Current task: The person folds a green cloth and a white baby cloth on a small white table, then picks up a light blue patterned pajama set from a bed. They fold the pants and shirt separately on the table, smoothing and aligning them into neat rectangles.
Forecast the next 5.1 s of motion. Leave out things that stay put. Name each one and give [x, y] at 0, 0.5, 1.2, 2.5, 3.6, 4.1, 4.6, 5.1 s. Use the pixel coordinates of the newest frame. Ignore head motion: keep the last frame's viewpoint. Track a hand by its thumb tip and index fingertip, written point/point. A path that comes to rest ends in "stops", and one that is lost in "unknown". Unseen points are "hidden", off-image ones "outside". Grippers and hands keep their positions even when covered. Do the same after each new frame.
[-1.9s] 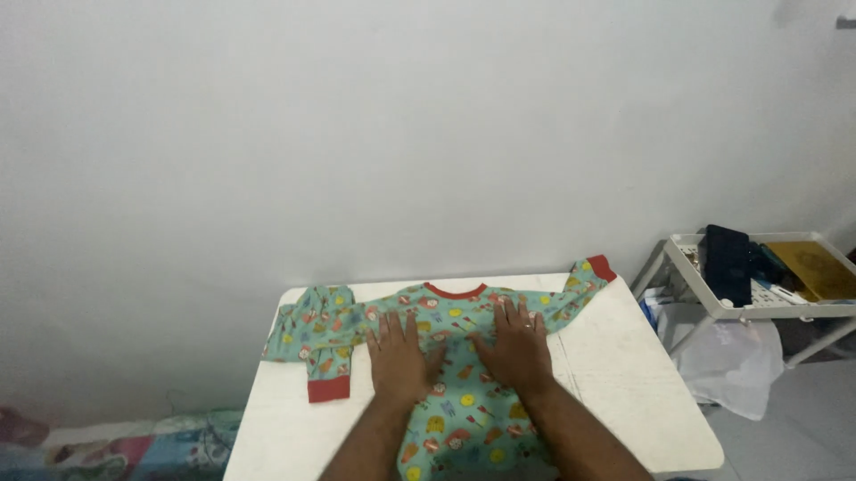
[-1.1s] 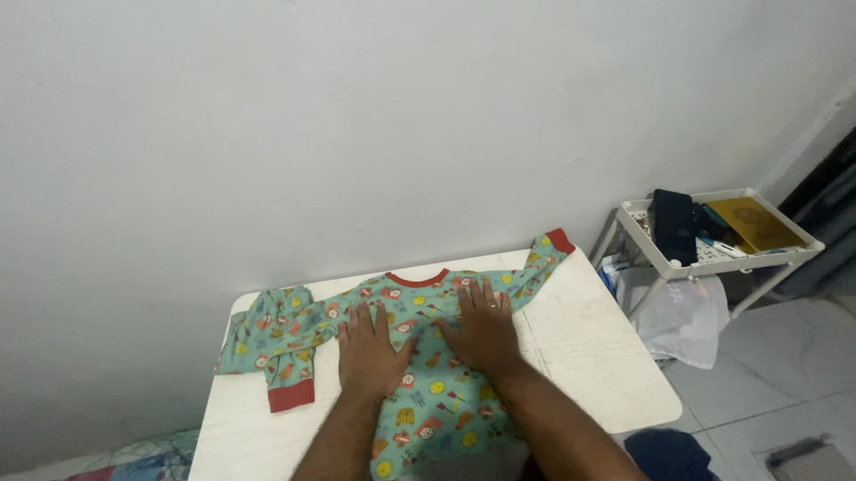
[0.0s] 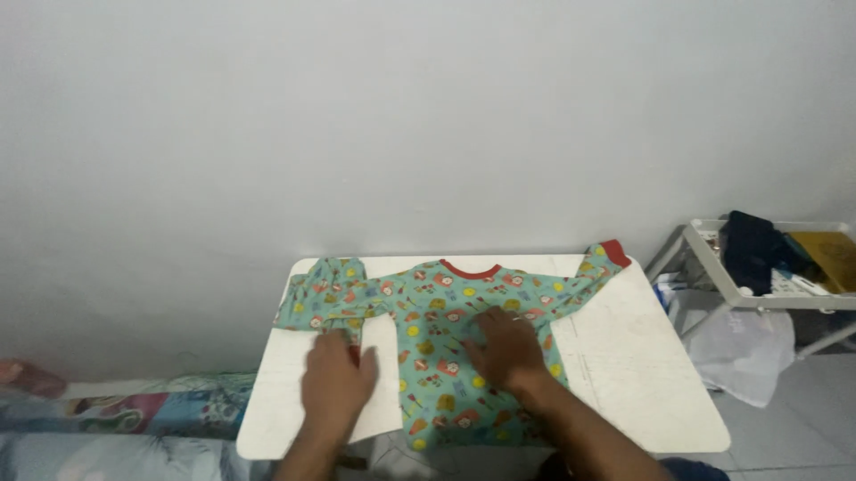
green patterned pajama shirt: [465, 350] [482, 343] [463, 348] [507, 340] [490, 346] [491, 346] [475, 328] [473, 329]
left hand: [374, 345]/[345, 331] [339, 295]/[335, 303] [439, 426]/[422, 454] [476, 309]/[456, 277] [606, 439]/[582, 403] [552, 412]/[550, 410] [524, 423]/[516, 423] [551, 434]/[525, 418]
right hand: [466, 340]/[476, 319] [374, 280]/[383, 303] [381, 249]/[379, 257] [562, 243]/[566, 249] [607, 263]/[637, 271] [602, 217]/[615, 222] [469, 193]/[489, 195] [465, 224]/[473, 211]

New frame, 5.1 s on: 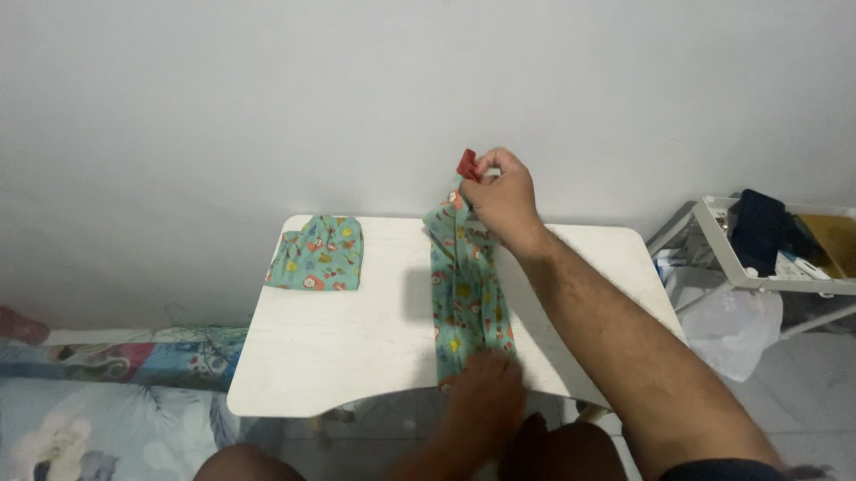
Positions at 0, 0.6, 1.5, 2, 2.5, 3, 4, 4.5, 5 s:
green patterned pajama shirt: [467, 297] [472, 314] [467, 308] [473, 299] [465, 305] [466, 301] [463, 299] stops
left hand: [538, 403]/[514, 386] [483, 317]/[462, 304] [468, 291]/[466, 262] [437, 330]/[424, 306] [418, 309]/[420, 302] [418, 285]/[413, 283] [484, 326]/[471, 280] [391, 319]/[369, 293] [372, 349]/[377, 342]
right hand: [469, 188]/[479, 175] [495, 293]/[513, 301] [464, 400]/[463, 357] [542, 308]/[543, 290] [527, 272]/[535, 272] [533, 292]/[544, 274] [485, 314]/[497, 279] stops

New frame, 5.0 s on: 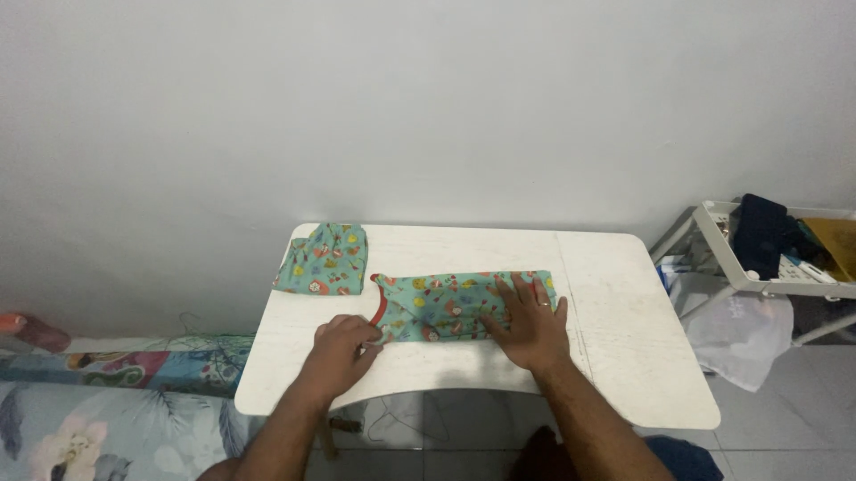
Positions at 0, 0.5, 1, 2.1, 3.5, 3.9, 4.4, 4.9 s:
green patterned pajama shirt: [460, 306] [459, 305] [470, 301] [437, 305] [461, 280] [473, 298] stops
left hand: [374, 350]/[380, 343] [377, 334]/[371, 342] [457, 327]/[439, 278] [484, 349]/[469, 324] [427, 261]/[460, 263] [461, 271]/[435, 249] [463, 267]/[454, 266] [436, 271]/[422, 267]
right hand: [482, 315]/[498, 281] [481, 314]/[499, 281] [484, 314]/[501, 280] [471, 285]/[493, 270] [453, 323]/[449, 305] [462, 359]/[454, 325] [493, 273]/[506, 259] [496, 266]/[498, 255]

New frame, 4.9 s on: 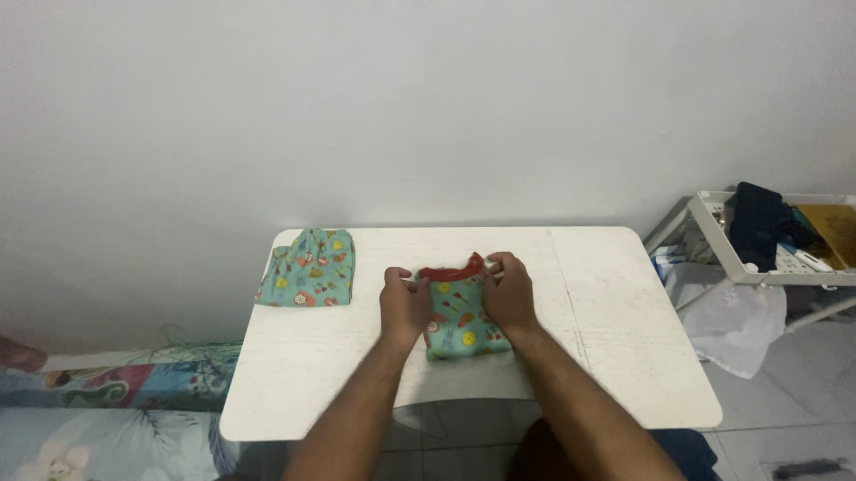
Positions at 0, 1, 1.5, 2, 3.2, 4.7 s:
green patterned pajama shirt: [463, 311] [456, 307] [456, 307] [457, 309] [548, 294] [517, 316]
green patterned pajama pants: [308, 271] [308, 271] [308, 271] [308, 271] [427, 301] [368, 313]
left hand: [424, 281]/[409, 277] [460, 304]/[426, 274] [455, 301]/[429, 275] [437, 292]/[406, 259] [424, 291]/[416, 282] [547, 350]/[508, 295]
right hand: [486, 272]/[488, 260] [457, 307]/[480, 264] [455, 307]/[478, 260] [456, 304]/[462, 272] [549, 286]/[575, 269] [521, 309]/[541, 276]

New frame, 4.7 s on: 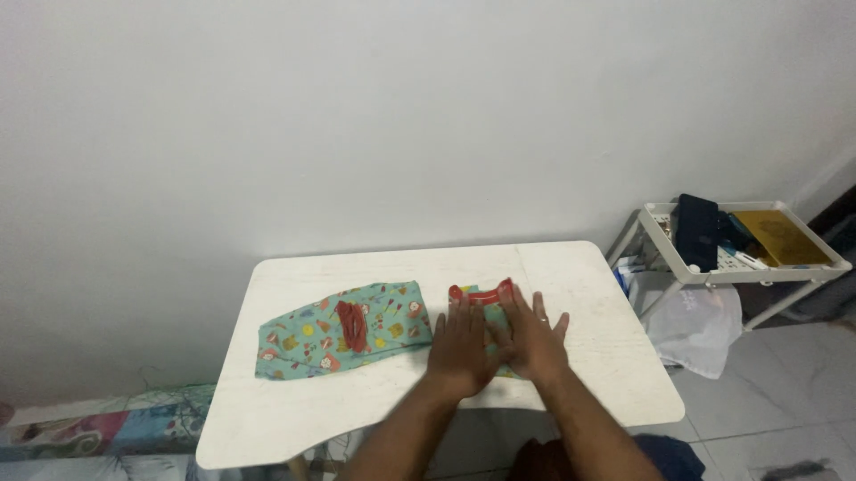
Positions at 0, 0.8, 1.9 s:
green patterned pajama shirt: [487, 325] [491, 373] [434, 323]
left hand: [516, 355]/[478, 305] [370, 335]/[331, 315] [344, 358]/[332, 338]
right hand: [489, 316]/[507, 285] [485, 371]/[516, 354] [447, 313]/[453, 291]

